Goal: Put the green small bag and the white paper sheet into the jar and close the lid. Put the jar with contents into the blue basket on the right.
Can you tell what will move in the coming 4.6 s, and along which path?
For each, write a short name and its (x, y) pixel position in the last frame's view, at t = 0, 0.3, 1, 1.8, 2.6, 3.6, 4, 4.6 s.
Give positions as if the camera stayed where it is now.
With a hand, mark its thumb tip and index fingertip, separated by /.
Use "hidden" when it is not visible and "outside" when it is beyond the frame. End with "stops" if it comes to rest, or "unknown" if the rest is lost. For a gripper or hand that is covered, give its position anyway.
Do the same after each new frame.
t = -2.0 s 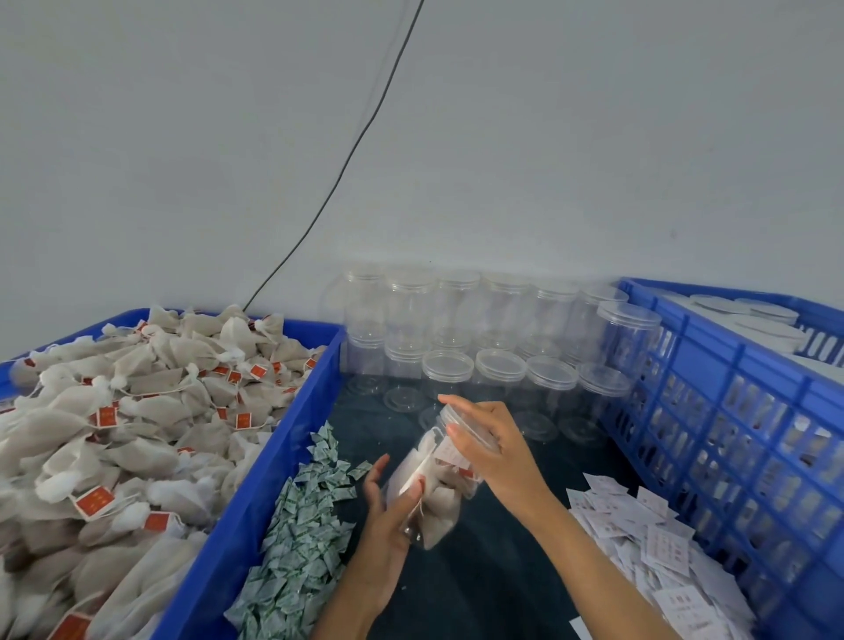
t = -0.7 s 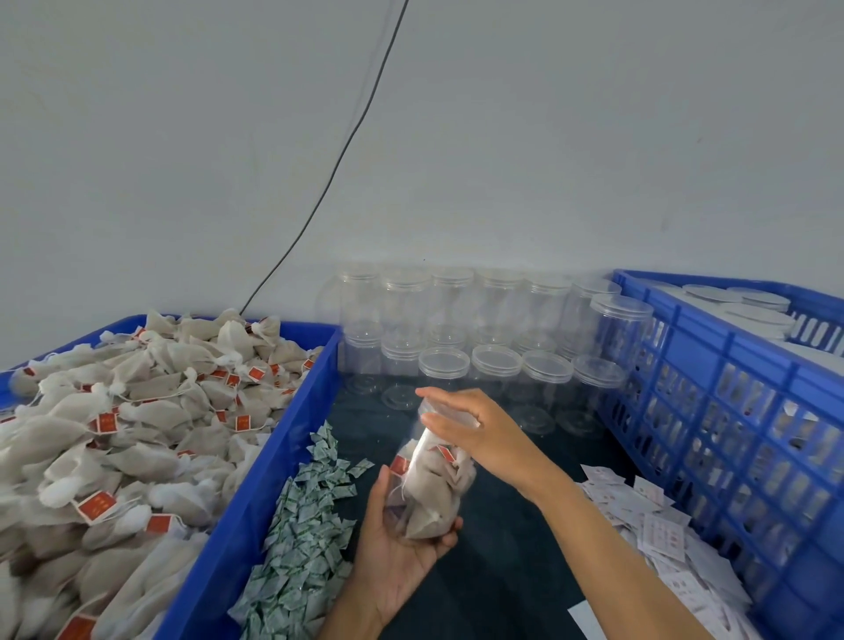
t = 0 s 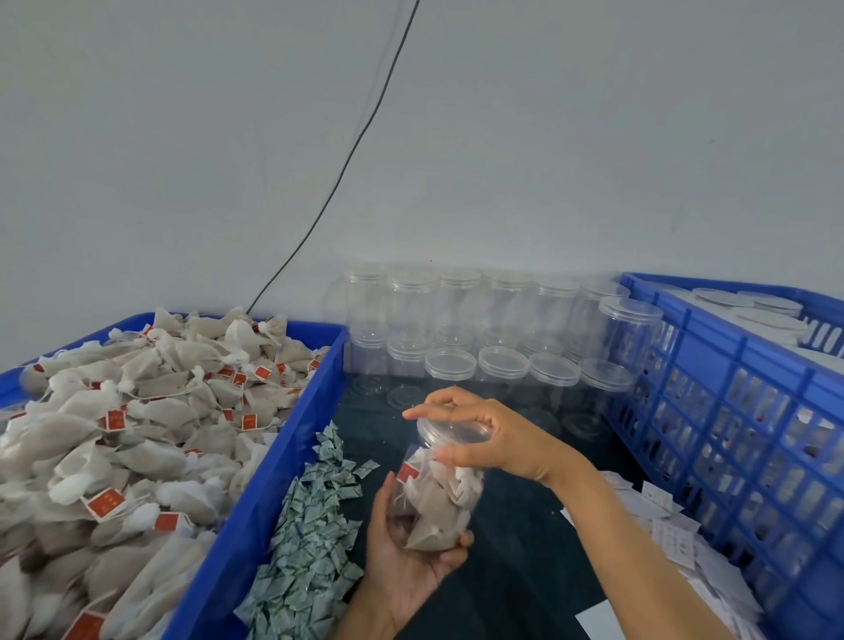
clear plastic jar of tea bags: (437, 491) (426, 481) (427, 453) (573, 399) outside (843, 383) outside (826, 393)
clear round jar lid: (454, 428) (457, 424) (448, 397) (609, 329) outside outside outside (836, 368)
left hand: (404, 472)/(463, 485) (425, 466)/(418, 447) (415, 454)/(427, 436) (530, 398)/(532, 382) outside/(806, 230) (809, 341)/(805, 341) (820, 339)/(807, 338) (553, 340)/(555, 328)
right hand: (427, 453)/(401, 416) (430, 400)/(427, 398) (432, 417)/(474, 365) (554, 344)/(617, 286) outside (821, 349)/outside (843, 351)/(840, 345) (639, 276)/(624, 268)

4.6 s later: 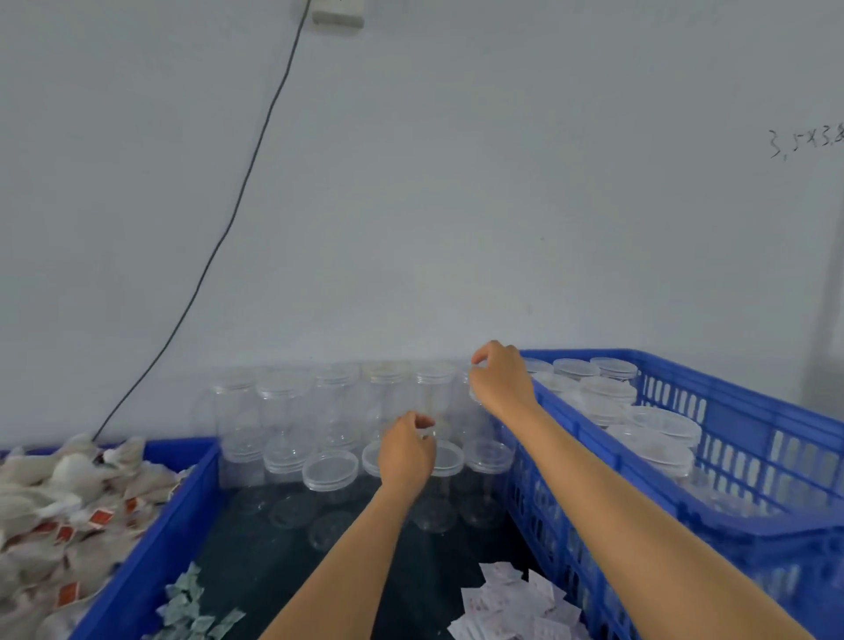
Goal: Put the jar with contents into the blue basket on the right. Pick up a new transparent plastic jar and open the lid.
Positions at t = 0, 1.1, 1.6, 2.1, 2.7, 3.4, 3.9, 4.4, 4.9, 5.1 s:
clear plastic jar: (332, 508) (316, 487) outside outside outside outside outside (286, 629) (280, 633) (280, 633)
clear round jar lid: (330, 470) (323, 453) (319, 577) (300, 579) (294, 587) (336, 562) (373, 626) (364, 629) outside outside
left hand: (426, 435)/(428, 421) (352, 507)/(300, 461) outside/(301, 586) outside/(293, 596) outside/(298, 606) outside outside/(267, 603) outside/(262, 586) (236, 556)/(221, 519) (170, 528)/(166, 499)
right hand: (485, 371)/(475, 362) (296, 465)/(322, 428) (283, 590)/(301, 549) (278, 566)/(288, 514) (247, 606)/(280, 531) (347, 513)/(325, 503) (392, 610)/(373, 602) (385, 617)/(397, 580) (312, 518)/(295, 486) (213, 510)/(193, 488)

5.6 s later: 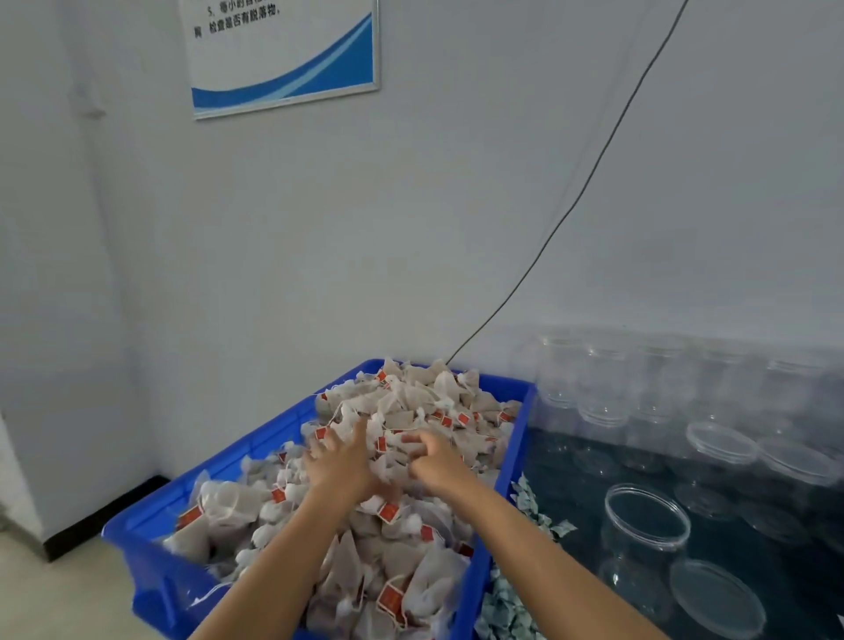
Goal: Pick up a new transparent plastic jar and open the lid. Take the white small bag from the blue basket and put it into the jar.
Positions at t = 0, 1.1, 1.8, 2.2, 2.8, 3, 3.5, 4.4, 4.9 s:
bunch of white tea bags: hidden (426, 399) (590, 426) (591, 442) (596, 428) (603, 434) (623, 453) (589, 439) (609, 440)
white tea bag with red tag: hidden (474, 414) (705, 459) (655, 484) (659, 480) (658, 479) (639, 582) stops
white tea bag with red tag: hidden hidden hidden hidden hidden hidden hidden (662, 498) (679, 559)
left hand: (396, 490)/(359, 418) (433, 385)/(438, 386) (596, 413)/(591, 415) (602, 438)/(588, 428) (605, 428)/(593, 412) (613, 435)/(604, 412) (634, 446)/(632, 432) (591, 415)/(597, 424) (622, 426)/(634, 431)
right hand: (414, 470)/(400, 436) (477, 417)/(468, 406) (679, 459)/(704, 443) (656, 462)/(685, 474) (667, 467)/(670, 451) (671, 471)/(673, 453) (678, 436)/(659, 408) (664, 451)/(649, 448) (615, 475)/(609, 445)

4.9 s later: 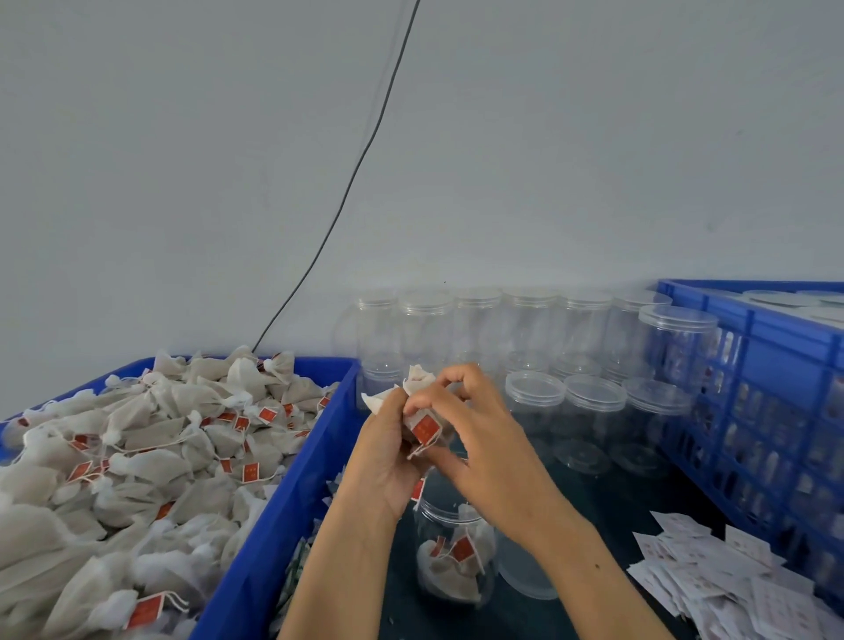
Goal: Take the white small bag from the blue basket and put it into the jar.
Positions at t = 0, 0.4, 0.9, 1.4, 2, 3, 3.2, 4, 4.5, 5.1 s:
bunch of white tea bags: (407, 404) (430, 408) (406, 404) (414, 397) (396, 399) (414, 417) (397, 414) (382, 407) (267, 425) hidden
white tea bag with red tag: (425, 402) (451, 401) (488, 395) (453, 525) (453, 525) hidden hidden hidden hidden hidden
white tea bag with red tag: hidden hidden hidden (428, 390) (476, 418) (466, 542) stops
white tea bag with red tag: hidden hidden hidden hidden (402, 392) (467, 382) (465, 408) (448, 504) (454, 498) (454, 498)
left hand: (424, 384)/(439, 388) (410, 362)/(478, 381) (408, 390)/(405, 384) (422, 397)/(426, 383) (400, 386)/(395, 380) (414, 387)/(433, 387) (397, 384)/(411, 384) (378, 402)/(384, 392) (270, 433)/(248, 401) (385, 500)/(405, 479)
right hand: (414, 446)/(401, 410) (439, 415)/(438, 395) (499, 364)/(501, 378) (419, 434)/(430, 415) (496, 381)/(494, 381) (490, 374)/(490, 376) (484, 379)/(479, 384) (478, 465)/(453, 499) (436, 430)/(409, 452) (495, 461)/(481, 474)

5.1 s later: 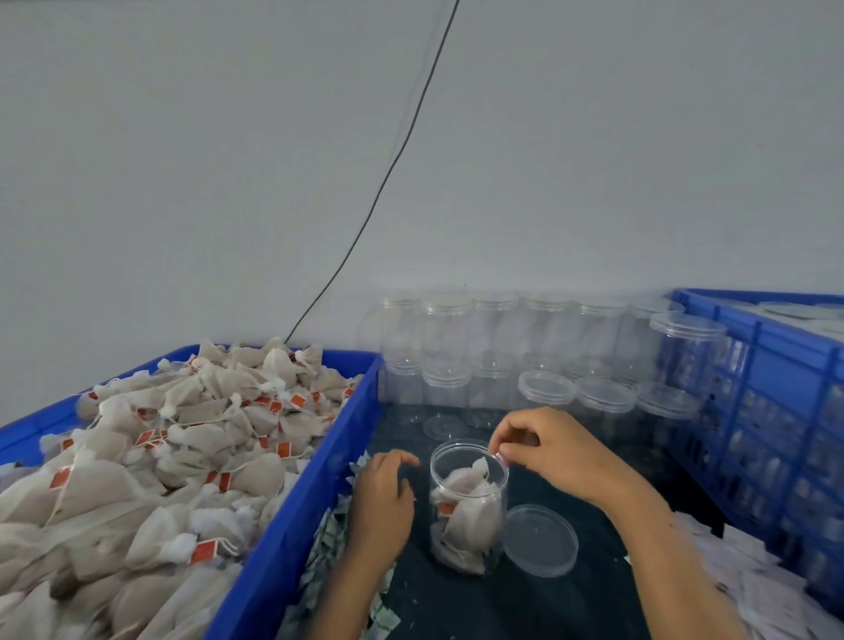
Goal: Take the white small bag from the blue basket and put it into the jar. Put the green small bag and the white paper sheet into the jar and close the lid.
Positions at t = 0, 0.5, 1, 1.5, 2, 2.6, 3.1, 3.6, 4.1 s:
small green packet: hidden hidden hidden (401, 507) (453, 450) hidden hidden hidden hidden
left hand: (403, 480)/(421, 462) (408, 513)/(395, 480) (397, 476)/(402, 481) (404, 499)/(397, 497) (463, 448)/(458, 434) (509, 532)/(444, 432) (511, 534)/(461, 452) stops
right hand: (503, 448)/(490, 458) (512, 428)/(475, 447) (577, 489)/(540, 484) (571, 517)/(537, 510) (586, 530)/(558, 520) (646, 531)/(654, 531) (635, 523)/(667, 520) (658, 540)/(654, 510) (660, 534)/(661, 515)

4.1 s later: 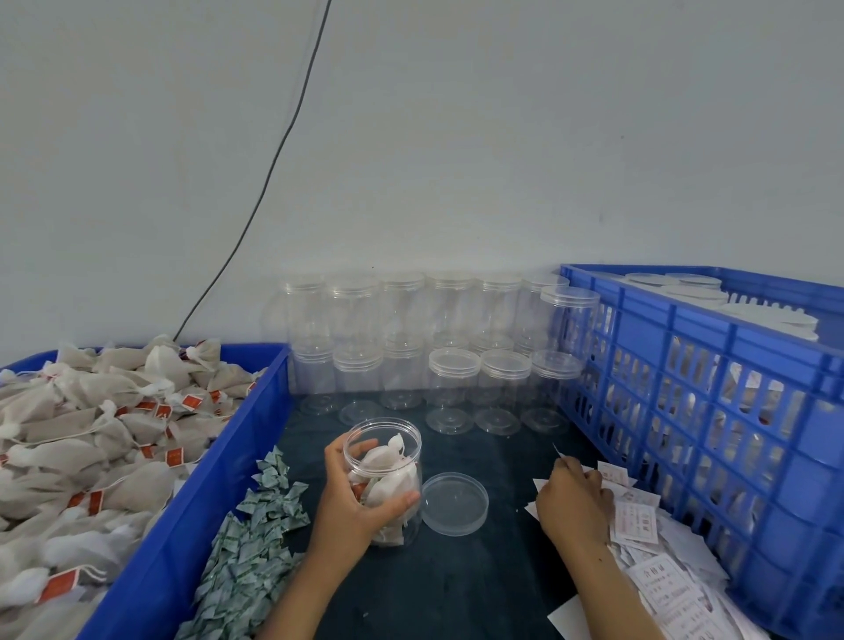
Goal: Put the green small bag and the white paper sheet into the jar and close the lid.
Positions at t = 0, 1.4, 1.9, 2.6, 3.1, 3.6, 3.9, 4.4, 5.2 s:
clear plastic jar: (384, 483) (413, 474) (410, 476) (395, 478) (405, 473) (416, 472) (429, 487) (424, 478) (427, 485)
clear round jar lid: (454, 503) (454, 503) (454, 503) (449, 501) (469, 469) (490, 439) (463, 454) (474, 455) (463, 451)
white tea bag with red tag: (384, 457) hidden hidden (393, 458) (406, 457) hidden hidden hidden hidden
white paper slip: (562, 457) (408, 471) (403, 474) (373, 483) (388, 481) (400, 472) (424, 475) (434, 464) (445, 450)
left hand: (418, 503)/(368, 433) (444, 520)/(405, 435) (443, 514)/(401, 435) (429, 504)/(377, 434) (434, 530)/(385, 429) (429, 531)/(398, 431) (439, 538)/(426, 434) (436, 536)/(383, 452) (394, 448)/(437, 492)
right hand: (554, 482)/(555, 465) (407, 464)/(406, 477) (423, 457)/(409, 459) (418, 518)/(455, 443) (442, 512)/(478, 411) (464, 468)/(510, 379) (431, 467)/(450, 405) (446, 453)/(457, 408) (451, 453)/(442, 400)

